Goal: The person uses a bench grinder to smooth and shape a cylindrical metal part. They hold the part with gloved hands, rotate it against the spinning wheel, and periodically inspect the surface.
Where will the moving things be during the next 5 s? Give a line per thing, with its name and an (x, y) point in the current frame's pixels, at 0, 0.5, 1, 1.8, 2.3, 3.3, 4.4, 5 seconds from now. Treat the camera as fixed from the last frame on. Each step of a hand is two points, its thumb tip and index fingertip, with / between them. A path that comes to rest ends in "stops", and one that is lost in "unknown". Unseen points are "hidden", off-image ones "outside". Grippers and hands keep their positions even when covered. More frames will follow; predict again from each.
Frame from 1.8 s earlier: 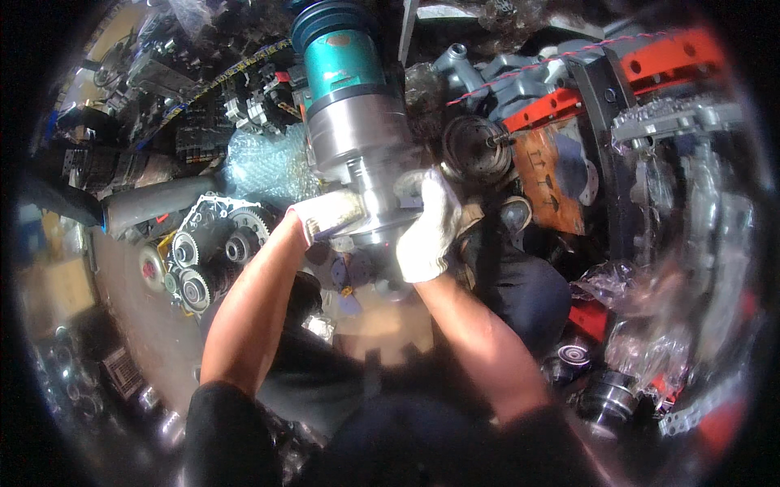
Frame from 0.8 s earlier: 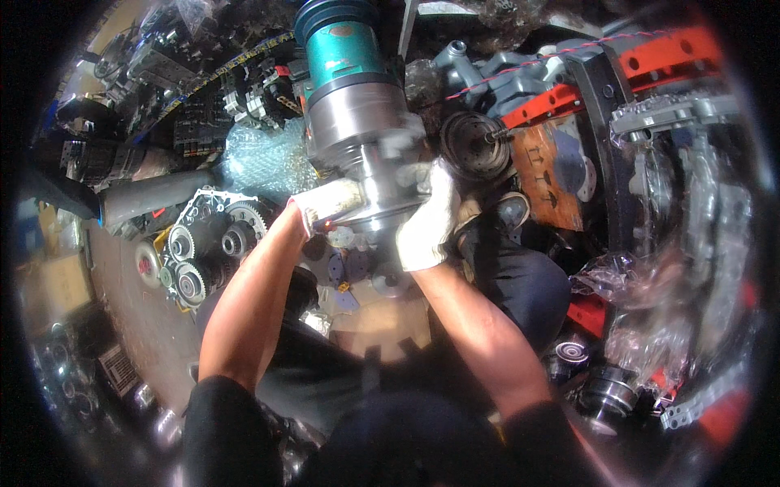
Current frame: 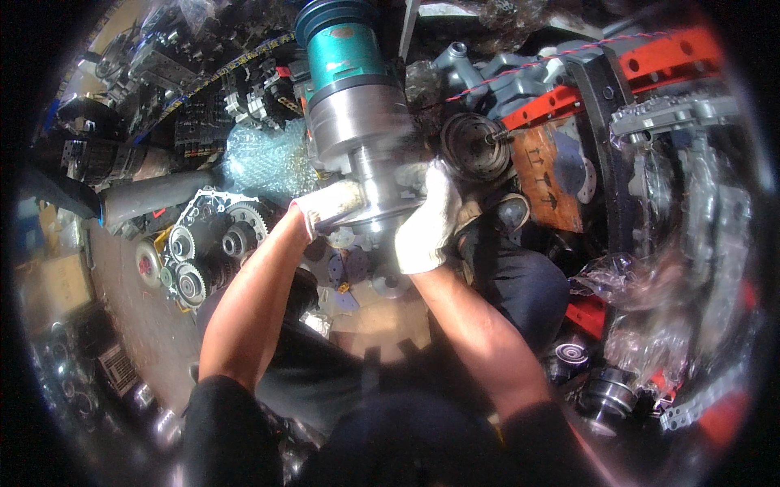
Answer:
right hand: (438, 169)/(406, 176) (439, 171)/(409, 177) (435, 170)/(407, 176) (427, 175)/(410, 178) (426, 176)/(414, 172) (415, 184)/(417, 163) (424, 180)/(410, 176) (423, 178)/(413, 170)

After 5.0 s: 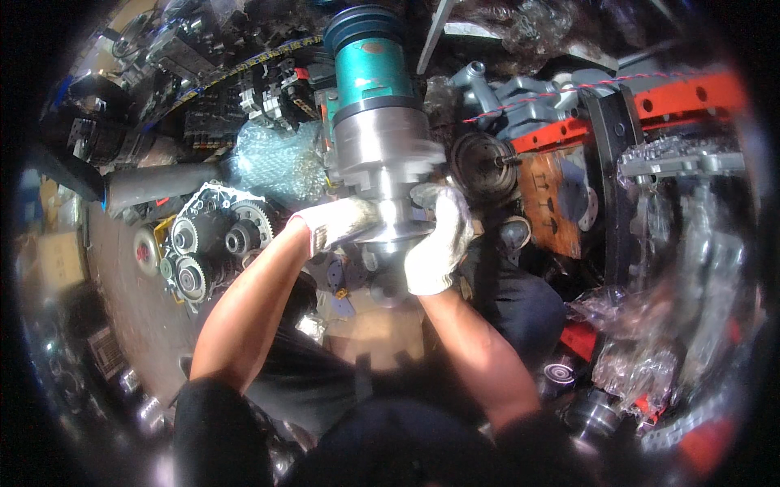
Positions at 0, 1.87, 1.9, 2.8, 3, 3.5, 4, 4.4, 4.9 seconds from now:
folded purple sanding disc: (420, 213) (465, 203) (462, 204) (447, 232) (447, 232) (437, 228) (434, 222) (433, 220) (438, 215)
dark worn sandpaper piece: hidden hidden hidden (368, 222) (367, 221) (352, 206) (366, 211) hidden hidden
left hand: (375, 229)/(376, 224) (339, 224)/(340, 202) (342, 230)/(341, 208) (349, 272)/(349, 231) (354, 265)/(351, 231) (360, 266)/(360, 233) (382, 263)/(377, 226) (391, 258)/(393, 227) (388, 252)/(389, 228)
right hand: (438, 201)/(428, 191) (502, 205)/(496, 181) (500, 205)/(492, 182) (461, 237)/(453, 218) (456, 261)/(442, 218) (425, 277)/(428, 220) (420, 257)/(425, 214) (414, 244)/(423, 208) (411, 241)/(425, 202)

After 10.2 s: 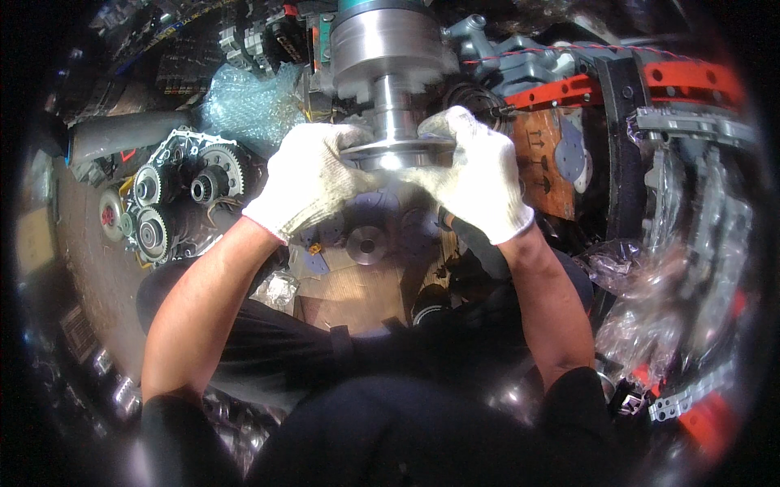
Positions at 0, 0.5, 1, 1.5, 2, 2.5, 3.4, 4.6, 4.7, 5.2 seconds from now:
folded purple sanding disc: (438, 139) (437, 138) (437, 138) (436, 138) (437, 138) (439, 138) (486, 111) (471, 134) (492, 120) (496, 113)
left hand: (378, 180)/(372, 150) (385, 177)/(369, 148) (389, 173)/(372, 138) (390, 174)/(374, 136) (390, 173)/(374, 139) (383, 171)/(375, 135) (393, 175)/(378, 140) stops
right hand: (404, 167)/(426, 125) (402, 166)/(426, 126) (402, 167)/(425, 126) (406, 163)/(426, 124) (406, 164)/(428, 123) (411, 164)/(428, 122) (496, 120)/(490, 100) (458, 155)/(452, 108) (502, 132)/(488, 95) (516, 121)/(504, 104)

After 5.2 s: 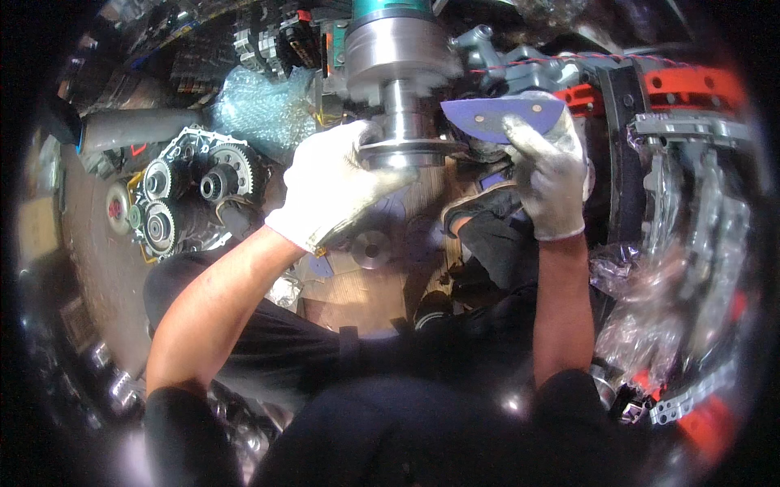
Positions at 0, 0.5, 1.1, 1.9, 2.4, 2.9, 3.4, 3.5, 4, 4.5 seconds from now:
folded purple sanding disc: (500, 118) (490, 120) (520, 114) (508, 110) (490, 136) (477, 143) (485, 148) (487, 145) (474, 146) (468, 148)
left hand: (404, 177)/(390, 141) (404, 179)/(389, 145) (399, 181)/(375, 136) (402, 180)/(375, 138) (400, 179)/(376, 139) (406, 181)/(381, 136) stops
right hand: (519, 125)/(507, 109) (520, 115)/(510, 89) (531, 148)/(543, 130) (534, 140)/(532, 117) (506, 150)/(502, 102) (499, 161)/(480, 124) (493, 174)/(463, 122) (492, 164)/(466, 124) (463, 173)/(447, 131) (451, 177)/(438, 133)

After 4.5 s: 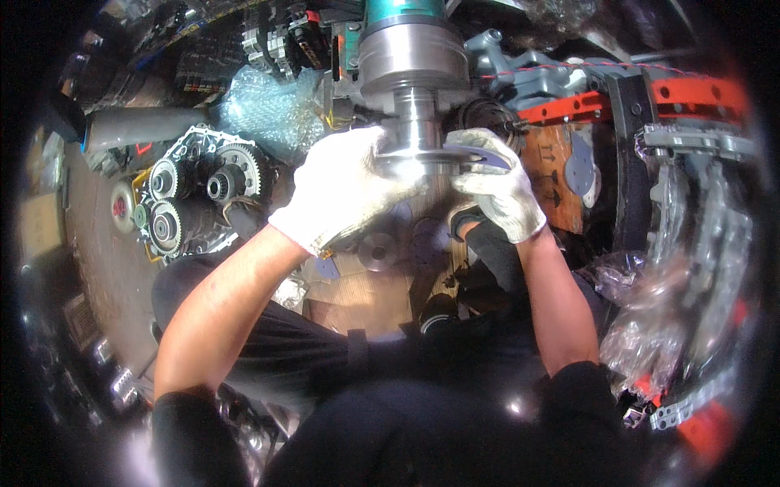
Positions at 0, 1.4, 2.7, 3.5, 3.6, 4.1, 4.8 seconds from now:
folded purple sanding disc: (480, 156) (495, 137) (476, 149) (459, 150) stops
left hand: (415, 186)/(397, 145) (421, 176)/(421, 118) (425, 181)/(454, 132) (430, 170)/(440, 132) (430, 169)/(440, 133) (432, 162)/(445, 133) (427, 162)/(444, 136)
right hand: (462, 184)/(450, 140) (528, 152)/(500, 117) (475, 169)/(469, 129) (460, 160)/(454, 132) (460, 160)/(455, 133) (462, 159)/(458, 135) (468, 161)/(458, 135)

